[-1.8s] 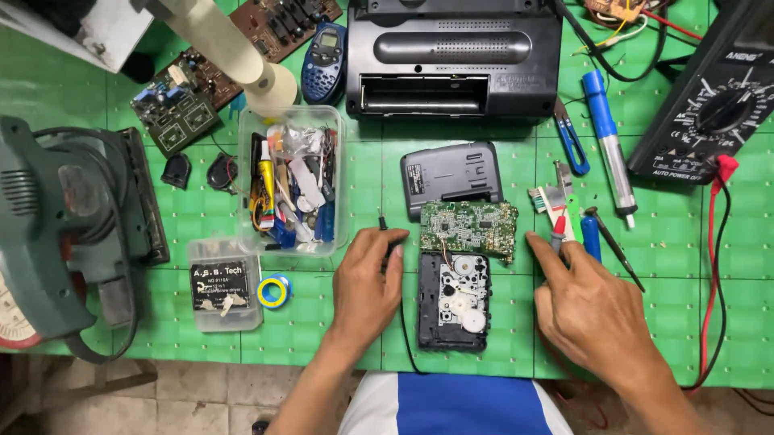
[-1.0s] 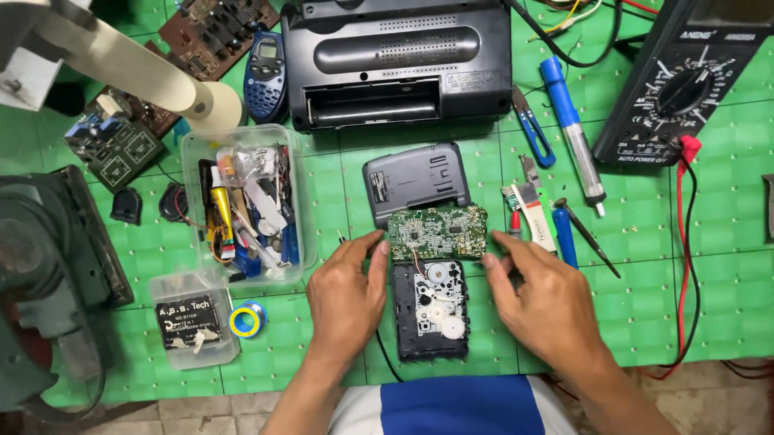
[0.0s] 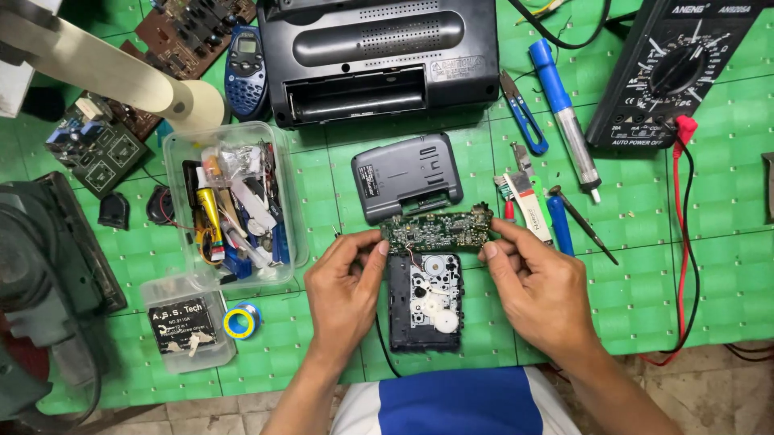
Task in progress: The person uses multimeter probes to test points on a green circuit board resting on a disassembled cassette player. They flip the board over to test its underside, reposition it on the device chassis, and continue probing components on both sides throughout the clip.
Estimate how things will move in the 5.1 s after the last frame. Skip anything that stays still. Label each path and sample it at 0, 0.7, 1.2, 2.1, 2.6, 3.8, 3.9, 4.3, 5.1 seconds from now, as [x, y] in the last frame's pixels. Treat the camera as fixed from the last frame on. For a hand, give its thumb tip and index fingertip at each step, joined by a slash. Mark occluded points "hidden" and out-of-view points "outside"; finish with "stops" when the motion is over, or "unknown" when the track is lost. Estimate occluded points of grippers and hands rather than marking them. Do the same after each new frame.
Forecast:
green and brown circuit board: [437, 231] [432, 265] stops
left hand: [382, 244]/[385, 237] [383, 279]/[386, 266] [384, 279]/[374, 247] [382, 279]/[369, 251] [383, 281]/[372, 254] [382, 281]/[371, 259] stops
right hand: [495, 247]/[490, 224] [497, 270]/[492, 257] [499, 277]/[493, 244] [480, 293]/[489, 255] [481, 293]/[500, 245] [475, 293]/[495, 267] [478, 291]/[498, 270] [476, 292]/[498, 269] [476, 288]/[495, 259]

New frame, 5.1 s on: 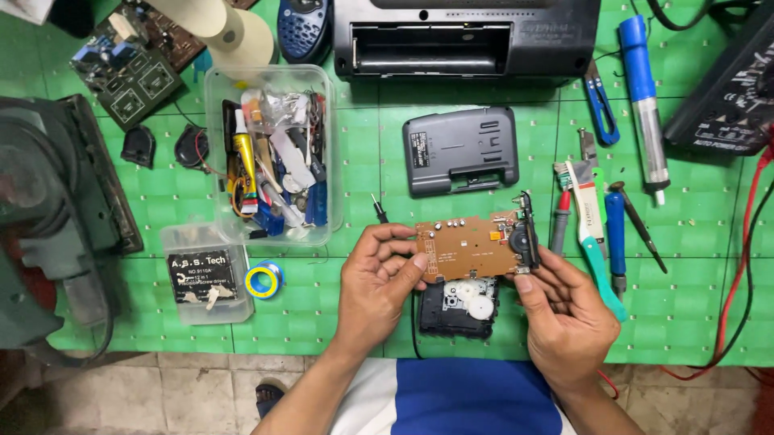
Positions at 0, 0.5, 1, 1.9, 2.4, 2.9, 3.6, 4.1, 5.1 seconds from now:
green and brown circuit board: [474, 247] [474, 246] [476, 242] [481, 243] [479, 244] [478, 246] [485, 225] [468, 208] [466, 210]
black cassette mechanism chassis with white gears: [457, 296] [457, 296] [457, 296] [448, 264] [449, 265] [449, 265] [449, 265] [453, 273] [467, 278]
left hand: [425, 259]/[411, 236] [425, 259]/[420, 241] [429, 271]/[433, 240] [439, 280]/[436, 256] [439, 283]/[435, 255] [444, 283]/[435, 256] [426, 244]/[433, 225] [416, 196]/[427, 203] [417, 202]/[422, 186]
right hand: [522, 277]/[546, 250] [523, 277]/[552, 246] [531, 265]/[554, 241] [525, 268]/[560, 243] [523, 269]/[545, 239] [530, 271]/[548, 241] [542, 231]/[556, 216] [526, 199]/[536, 184] [530, 191]/[529, 180]

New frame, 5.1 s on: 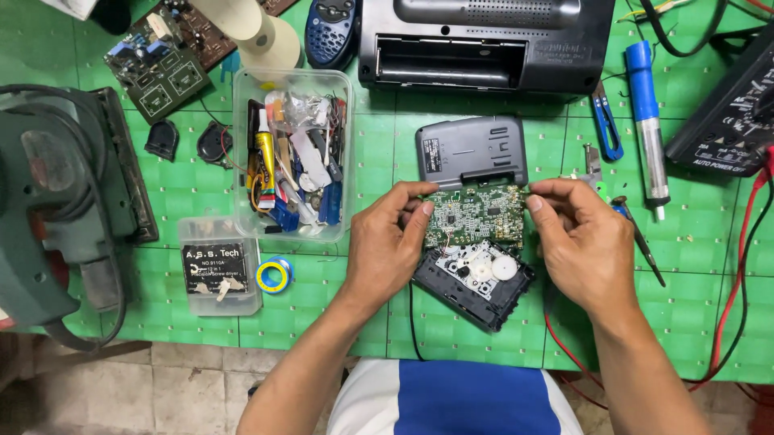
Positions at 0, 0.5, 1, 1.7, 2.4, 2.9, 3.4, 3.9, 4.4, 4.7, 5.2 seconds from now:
black multimeter probe: [394, 232] [394, 232] [394, 232] [387, 266] [390, 245] [390, 222] [405, 212] stops
red and grey multimeter probe: [551, 294] [551, 294] [551, 294] [576, 262] [581, 249] [523, 247] stops
left hand: [430, 205]/[435, 191] [390, 225]/[402, 201] [381, 242]/[398, 219] [401, 258]/[401, 246] [407, 228]/[411, 202] [402, 216]/[406, 201] [412, 220]/[411, 208] [417, 219]/[419, 212] stops
right hand: [537, 200]/[536, 190] [695, 301]/[695, 290] unknown

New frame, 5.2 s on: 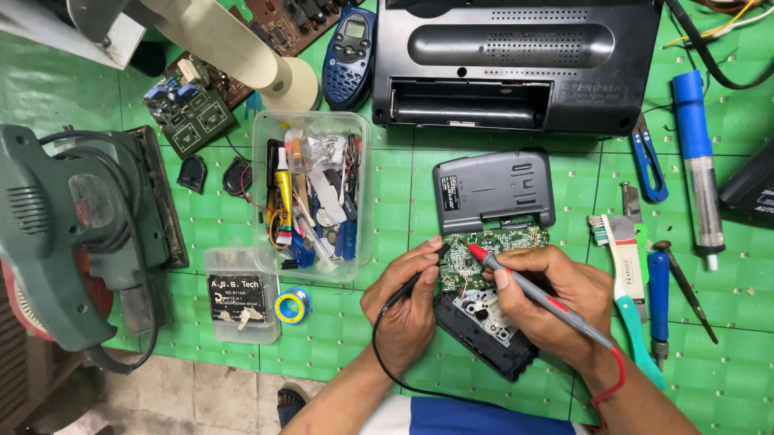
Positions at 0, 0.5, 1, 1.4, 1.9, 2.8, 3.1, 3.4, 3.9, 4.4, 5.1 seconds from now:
green and brown circuit board: [490, 257] [490, 257] [490, 257] [490, 257] [490, 257] [490, 257] [490, 257] [490, 257] [490, 257] [493, 266] [493, 284]
black multimeter probe: [412, 279] [412, 280] [412, 281] [413, 281] [414, 281] [414, 281] [414, 281] [414, 280] [412, 281] [406, 293] [388, 307]
red and grey multimeter probe: [541, 296] [540, 296] [541, 296] [541, 297] [538, 300] [541, 298] [541, 297] [541, 297] [539, 298] [544, 296] [519, 314]
left hand: [431, 267]/[434, 261] [433, 267]/[436, 259] [430, 268]/[435, 260] [433, 269]/[437, 260] [435, 270]/[438, 260] [435, 269]/[438, 260] [435, 270]/[438, 260] [435, 269]/[438, 260] [432, 268]/[435, 261] [432, 280]/[435, 270] [406, 288]/[425, 274]
right hand: [500, 272]/[504, 259] [500, 271]/[503, 259] [500, 272]/[503, 260] [500, 271]/[504, 259] [495, 277]/[501, 264] [501, 271]/[505, 259] [500, 271]/[504, 259] [500, 272]/[504, 260] [499, 273]/[503, 259] [489, 292]/[509, 251] [479, 309]/[486, 283]

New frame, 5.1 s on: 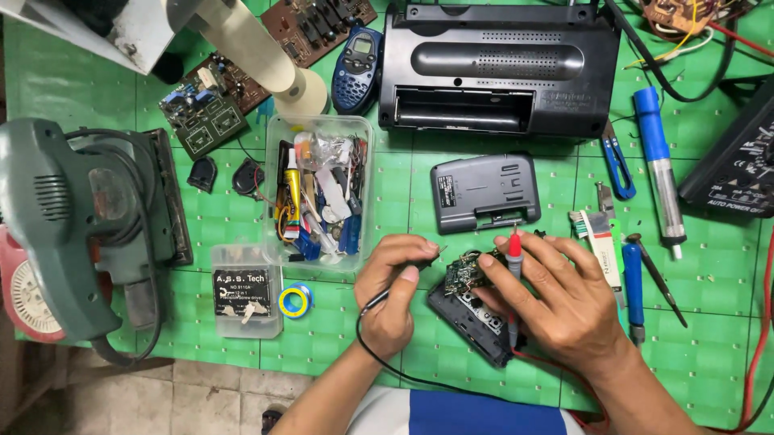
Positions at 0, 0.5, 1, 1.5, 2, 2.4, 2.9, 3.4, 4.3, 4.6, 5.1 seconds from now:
green and brown circuit board: [489, 268] [488, 274] [493, 272] [496, 270] [504, 272] [501, 275] [501, 273] [492, 276] [487, 264] [491, 259] [494, 254]
black multimeter probe: [395, 285] [421, 282] [423, 278] [430, 275] [433, 275] [435, 277] [441, 273] [408, 274] [416, 284] [416, 278] [412, 270]
red and grey multimeter probe: [514, 288] [515, 294] [518, 293] [521, 292] [528, 303] [525, 302] [526, 300] [522, 299] [514, 286] [516, 282] [544, 298]
left hand: [412, 267]/[429, 255] [450, 271]/[456, 253] [453, 276]/[466, 259] [458, 272]/[462, 254] [462, 277]/[460, 261] [461, 281]/[472, 263] [466, 276]/[472, 264] [430, 278]/[435, 253] [440, 274]/[440, 255] [437, 267]/[440, 252] [436, 255]/[440, 244]
right hand: [478, 286]/[484, 261] [482, 293]/[486, 270] [485, 292]/[489, 267] [485, 292]/[493, 265] [490, 295]/[500, 278] [489, 299]/[498, 278] [490, 302]/[500, 276] [483, 296]/[496, 276] [474, 286]/[488, 254] [475, 285]/[489, 251] [521, 312]/[515, 251]

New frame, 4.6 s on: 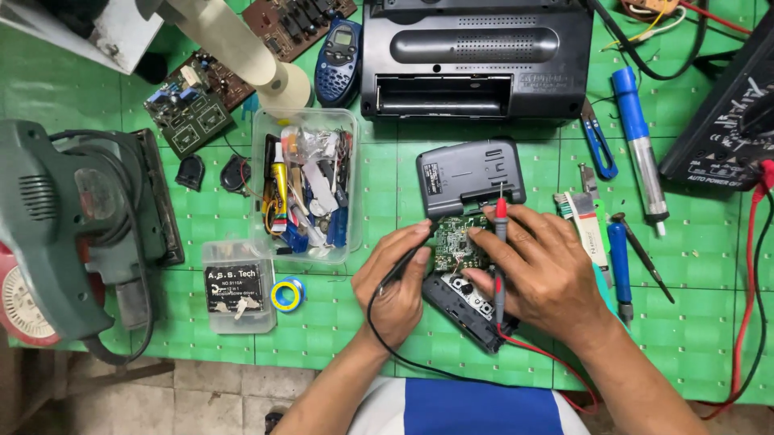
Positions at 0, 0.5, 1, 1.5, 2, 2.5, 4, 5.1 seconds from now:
red and grey multimeter probe: [501, 262] [529, 276] [523, 273] stops
left hand: [422, 250]/[424, 235] [421, 239]/[425, 229] [425, 238]/[431, 228] [429, 237]/[434, 228] [429, 239]/[436, 230] [429, 238]/[437, 231] stops
right hand: [461, 268]/[473, 233] [506, 290]/[499, 233] [486, 249]/[488, 231] [483, 247]/[484, 234] [482, 248]/[482, 234] stops

